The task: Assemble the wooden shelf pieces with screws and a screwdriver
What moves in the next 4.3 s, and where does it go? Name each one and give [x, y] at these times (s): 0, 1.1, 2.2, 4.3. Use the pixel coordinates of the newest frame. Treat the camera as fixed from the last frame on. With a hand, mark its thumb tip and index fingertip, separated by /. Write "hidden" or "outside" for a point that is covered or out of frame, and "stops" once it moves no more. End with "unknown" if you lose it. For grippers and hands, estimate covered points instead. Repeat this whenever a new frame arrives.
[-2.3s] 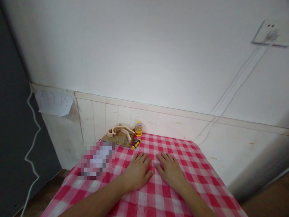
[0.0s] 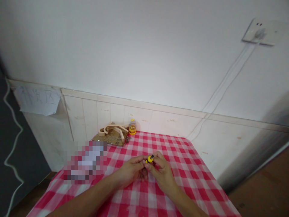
yellow and black screwdriver: [149, 160] [150, 162] [117, 140] [117, 140]
curved wooden hook: [119, 132] [119, 132] [119, 132] [123, 124]
left hand: [149, 162]/[151, 164] [145, 158]/[143, 157] [150, 182]/[151, 174] [129, 143]/[134, 146]
right hand: [146, 162]/[146, 166] [148, 163]/[147, 159] [128, 141]/[131, 138] [122, 125]/[123, 128]

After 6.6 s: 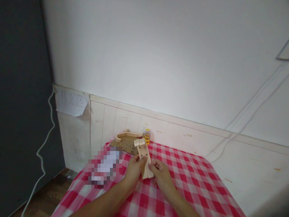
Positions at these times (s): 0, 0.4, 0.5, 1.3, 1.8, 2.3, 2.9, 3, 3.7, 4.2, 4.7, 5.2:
curved wooden hook: [142, 159] [139, 161] [139, 160] [136, 158] [138, 157] [139, 159] [128, 152] [127, 153] [126, 153] [131, 155] [136, 156] [137, 155]
curved wooden hook: [147, 158] [143, 158] [143, 157] [140, 154] [142, 156] [143, 156] [140, 160] [140, 161] [141, 161] [144, 164] [149, 169] [150, 170]
curved wooden hook: [127, 135] [127, 135] [125, 133] [130, 130] [143, 149] [144, 150] [142, 155] [142, 155] [140, 152] [148, 159] [158, 167] [159, 169]
curved wooden hook: hidden hidden hidden hidden [135, 134] [135, 134] [135, 134] [135, 134] [130, 133] [138, 127] [172, 159] [161, 168]
left hand: [149, 156]/[147, 157] [145, 155]/[144, 154] [144, 155]/[143, 154] [141, 153]/[141, 151] [146, 153]/[144, 151] [148, 153]/[147, 152] [146, 156]/[144, 152] stops
right hand: [147, 161]/[150, 170] [146, 142]/[147, 143] [139, 138]/[140, 136] [139, 138]/[140, 140] [150, 156]/[150, 159] [150, 157]/[151, 161] [148, 150]/[152, 160] [147, 141]/[149, 147] [134, 138]/[133, 134] [148, 131]/[145, 132] [172, 160]/[167, 170] [160, 169]/[155, 181]

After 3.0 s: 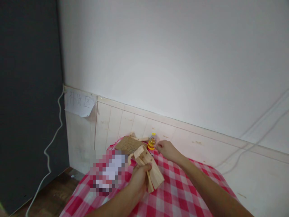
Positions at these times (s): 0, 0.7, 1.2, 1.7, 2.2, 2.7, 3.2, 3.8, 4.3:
curved wooden hook: [133, 158] [131, 159] [137, 161] [143, 163] [144, 162] [142, 162] [142, 162] [146, 166] [146, 166]
curved wooden hook: [146, 168] [146, 167] [152, 172] [159, 179] stops
curved wooden hook: [152, 165] [151, 163] [158, 170] [168, 179] [169, 181] [169, 181] [167, 179] [171, 150] [170, 150]
curved wooden hook: [141, 139] [135, 137] [146, 131] [185, 171] [173, 180] [175, 154] stops
right hand: [154, 147]/[156, 154] [139, 142]/[138, 138] [155, 136]/[152, 137] [183, 171]/[177, 182] [169, 180]/[162, 192] [176, 163]/[178, 161] [166, 167]/[164, 170] [174, 154]/[176, 151] [173, 156]/[175, 153]

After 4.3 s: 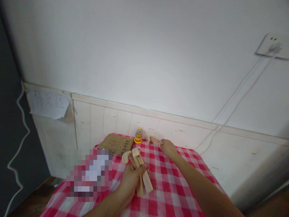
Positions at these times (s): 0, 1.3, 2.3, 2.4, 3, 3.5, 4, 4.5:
curved wooden hook: [131, 159] [137, 168] [136, 165] [138, 166] [163, 135] stops
curved wooden hook: [143, 170] [158, 137] stops
left hand: [148, 164]/[145, 166] [150, 163]/[144, 169] [145, 157]/[144, 164] [145, 157]/[146, 164] [157, 175]/[155, 175] [157, 175]/[154, 175] [157, 174]/[154, 174] [149, 153]/[147, 158]
right hand: [159, 145]/[160, 143] [162, 141]/[163, 138] [156, 157]/[154, 158] [143, 184]/[140, 180] [167, 141]/[169, 140] [164, 143]/[166, 140] [164, 142]/[166, 140] [150, 148]/[149, 142]

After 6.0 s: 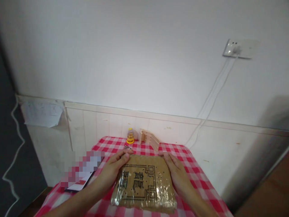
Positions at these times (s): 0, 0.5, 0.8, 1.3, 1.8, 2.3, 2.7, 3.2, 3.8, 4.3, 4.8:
taped cardboard block: [144, 181] [140, 174] [142, 172] [141, 164] [144, 189] [143, 200] [141, 198] [141, 197] [141, 189] [142, 193] [142, 193]
left hand: [131, 154]/[132, 154] [127, 159]/[126, 153] [122, 155]/[132, 155] [130, 166]/[133, 157] [133, 181]/[133, 180] [134, 193]/[136, 173] [129, 176]/[132, 173] [128, 173]/[127, 172] [128, 170]/[127, 166] [133, 187]/[133, 168] [132, 189]/[135, 168]
right hand: [163, 152]/[158, 157] [153, 175]/[151, 166] [157, 174]/[154, 172] [156, 169]/[156, 158] [166, 180]/[158, 176] [161, 192]/[160, 188] [163, 182]/[160, 179] [161, 182]/[159, 181] [168, 179]/[163, 173] [164, 179]/[161, 176] [165, 180]/[163, 177]

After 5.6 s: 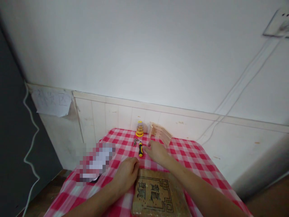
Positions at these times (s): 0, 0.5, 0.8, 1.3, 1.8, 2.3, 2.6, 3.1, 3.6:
yellow and black screwdriver: [141, 149] [152, 150] [152, 158] [132, 150] [153, 148] [152, 150] [152, 151] [155, 151] [151, 154]
small metal screw: hidden hidden hidden hidden hidden [138, 140] [137, 140] [144, 151] [147, 153]
left hand: [137, 162]/[139, 169] [138, 159]/[141, 159] [143, 162]/[145, 159] [137, 159]/[139, 162] [132, 146]/[132, 149] [136, 143]/[135, 144] [136, 144]/[134, 145] [145, 151]/[145, 153] [147, 153]/[147, 153]
right hand: [144, 147]/[148, 148] [147, 153]/[145, 152] [146, 161]/[146, 162] [131, 151]/[133, 148] [151, 150]/[151, 151] [152, 153]/[151, 154] [152, 153]/[151, 154] [154, 152]/[150, 148] [152, 155]/[147, 149]

